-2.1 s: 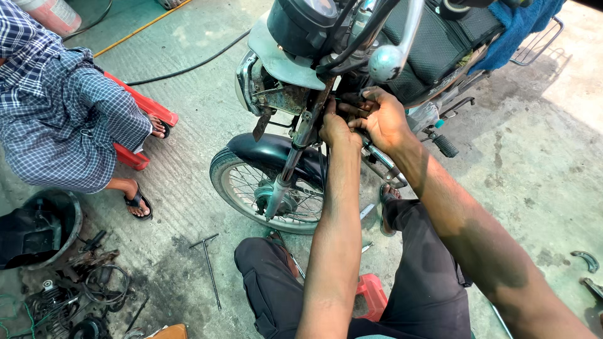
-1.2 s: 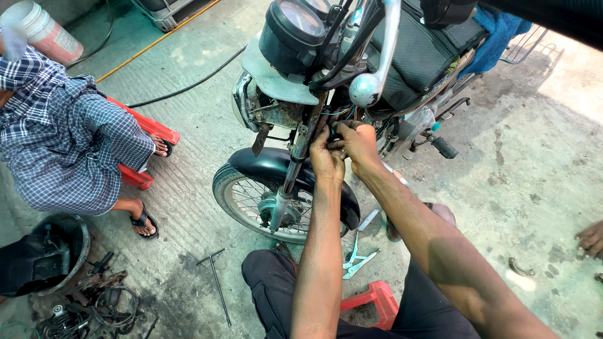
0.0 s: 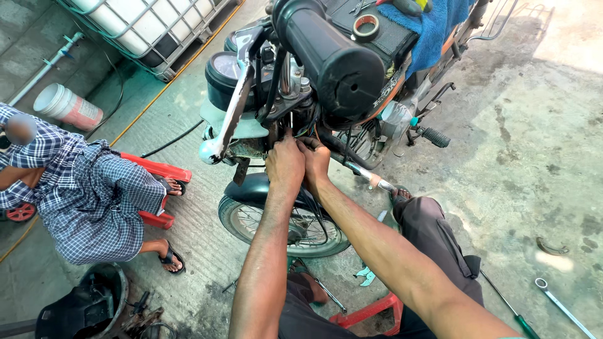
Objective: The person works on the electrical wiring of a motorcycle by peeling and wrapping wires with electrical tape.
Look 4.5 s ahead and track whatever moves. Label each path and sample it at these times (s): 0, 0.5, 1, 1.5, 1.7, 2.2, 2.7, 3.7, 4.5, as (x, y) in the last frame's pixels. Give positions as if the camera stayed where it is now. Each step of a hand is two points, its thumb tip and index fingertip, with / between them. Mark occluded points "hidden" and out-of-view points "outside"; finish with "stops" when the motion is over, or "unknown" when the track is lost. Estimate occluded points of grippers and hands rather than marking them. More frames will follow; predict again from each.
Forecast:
black wiring harness with coloured wires: (301, 137) (301, 132) (303, 135) (304, 137) (299, 145) (298, 150) (297, 152) (298, 147) (294, 147)
left hand: (294, 143)/(286, 130) (296, 138)/(290, 126) (295, 140)/(291, 140) (297, 144)/(291, 140) (291, 148)/(285, 139) (289, 156)/(286, 145) (285, 151)/(289, 145) (289, 141)/(288, 143) (285, 143)/(290, 142)
right hand: (297, 139)/(295, 138) (300, 138)/(294, 135) (299, 144)/(293, 139) (303, 145)/(297, 142) (298, 146)/(294, 141) (294, 139)/(295, 142) (296, 142)/(293, 144) (304, 144)/(305, 142) (295, 151)/(291, 143)

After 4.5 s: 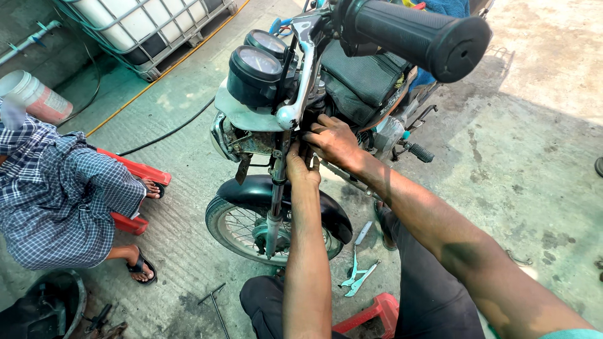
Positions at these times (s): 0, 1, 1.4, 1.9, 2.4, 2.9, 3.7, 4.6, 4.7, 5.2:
left hand: (295, 141)/(299, 141) (293, 139)/(298, 135) (295, 136)/(303, 130) (297, 150)/(297, 141) (299, 148)/(298, 145) (301, 148)/(300, 144) (300, 140)/(302, 138) (303, 150)/(304, 145) stops
right hand: (311, 148)/(307, 140) (310, 136)/(312, 119) (310, 140)/(308, 132) (307, 143)/(310, 134) (314, 140)/(313, 134) (310, 151)/(306, 138) (309, 139)/(312, 130) (314, 144)/(314, 134) (316, 144)/(319, 135) (314, 148)/(309, 139)

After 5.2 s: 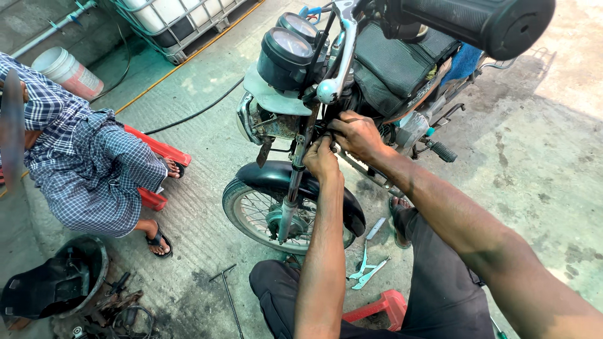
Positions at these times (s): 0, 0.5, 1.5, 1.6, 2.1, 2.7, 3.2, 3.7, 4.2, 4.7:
black wiring harness with coloured wires: (331, 129) (330, 123) (328, 124) (329, 126) (330, 129) (329, 129) (326, 127) (327, 132) (322, 129) (318, 133)
left hand: (326, 133)/(329, 132) (323, 126)/(321, 126) (325, 133)/(326, 130) (325, 132)/(327, 132) (324, 130)/(324, 127) (321, 130)/(321, 131) (324, 135)/(321, 127) (327, 142)/(322, 127) (321, 144)/(320, 137) (311, 152)/(291, 145)
right hand: (335, 134)/(330, 125) (331, 121)/(333, 119) (337, 135)/(331, 116) (339, 134)/(332, 118) (333, 126)/(331, 121) (331, 131)/(328, 121) (335, 135)/(338, 128) (330, 131)/(328, 123) (329, 125)/(335, 115) (318, 132)/(320, 123)

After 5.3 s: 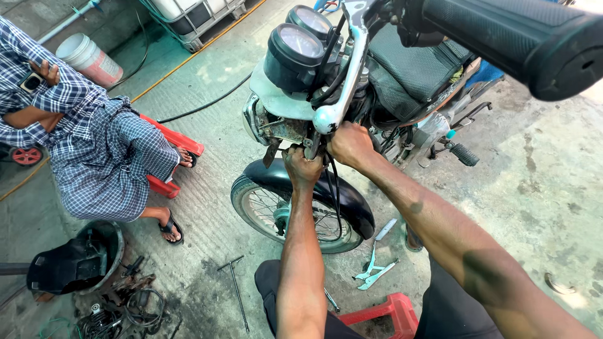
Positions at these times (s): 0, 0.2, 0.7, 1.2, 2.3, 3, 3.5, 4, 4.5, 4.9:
black wiring harness with coloured wires: (329, 139) (327, 138) (331, 130) (329, 136) (336, 128) (337, 140) (337, 139) (338, 137) (335, 129) (332, 131)
left hand: (321, 148)/(311, 157) (323, 149)/(310, 156) (293, 141)/(294, 128) (307, 135)/(311, 129) (298, 132)/(308, 132) (291, 134)/(297, 125) (293, 142)/(297, 131) (295, 136)/(301, 137) (292, 136)/(294, 134) (299, 139)/(301, 137)
right hand: (332, 142)/(338, 139) (332, 145)/(334, 137) (326, 133)/(326, 129) (330, 141)/(331, 129) (336, 131)/(337, 126) (339, 140)/(343, 134) (344, 149)/(347, 145) (340, 138)/(346, 139) (337, 141)/(344, 135) (327, 137)/(327, 125)

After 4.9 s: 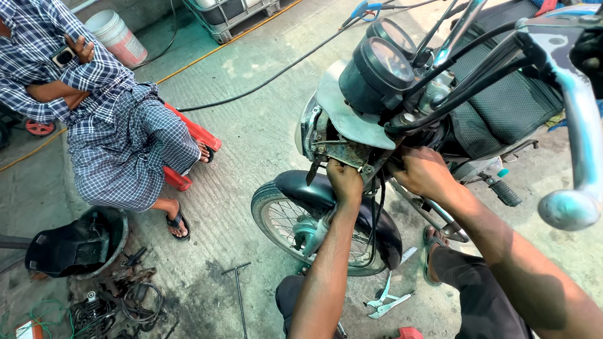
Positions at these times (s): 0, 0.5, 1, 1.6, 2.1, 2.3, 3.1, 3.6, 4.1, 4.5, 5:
black wiring harness with coloured wires: (396, 158) (397, 161) (399, 155) (402, 163) (401, 167) (403, 168) (403, 174) (396, 164) (404, 172) (417, 167) (415, 172)
left hand: (353, 159)/(354, 157) (355, 152)/(353, 152) (357, 148)/(359, 143) (353, 153)/(354, 145) (354, 155)/(353, 148) (348, 169)/(347, 152) (325, 152)/(333, 146) (338, 171)/(335, 153) (386, 170)/(394, 162) (398, 175)/(404, 166) (399, 178)/(394, 161)
right hand: (394, 166)/(393, 151) (403, 173)/(395, 156) (403, 172)/(405, 159) (401, 179)/(401, 156) (398, 176)/(399, 154) (403, 186)/(402, 159) (412, 169)/(403, 164) (399, 155)/(391, 159) (440, 206)/(434, 194) (458, 193)/(459, 176) (433, 169)/(425, 165)

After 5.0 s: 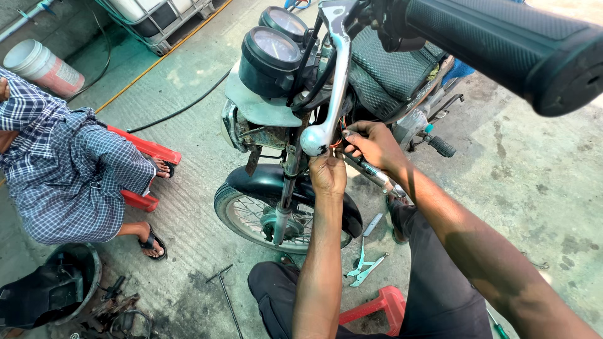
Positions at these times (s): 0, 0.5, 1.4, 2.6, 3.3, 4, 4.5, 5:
left hand: (327, 149)/(321, 136) (327, 151)/(323, 137) (328, 138)/(325, 134) (329, 141)/(333, 141) (321, 138)/(321, 133) (324, 130)/(326, 123) (324, 152)/(330, 138) (340, 178)/(330, 148)
right hand: (348, 134)/(344, 133) (340, 138)/(340, 128) (334, 129)/(333, 124) (337, 139)/(325, 125) (329, 128)/(329, 122) (336, 130)/(328, 118) (334, 143)/(333, 128) (345, 129)/(335, 126)

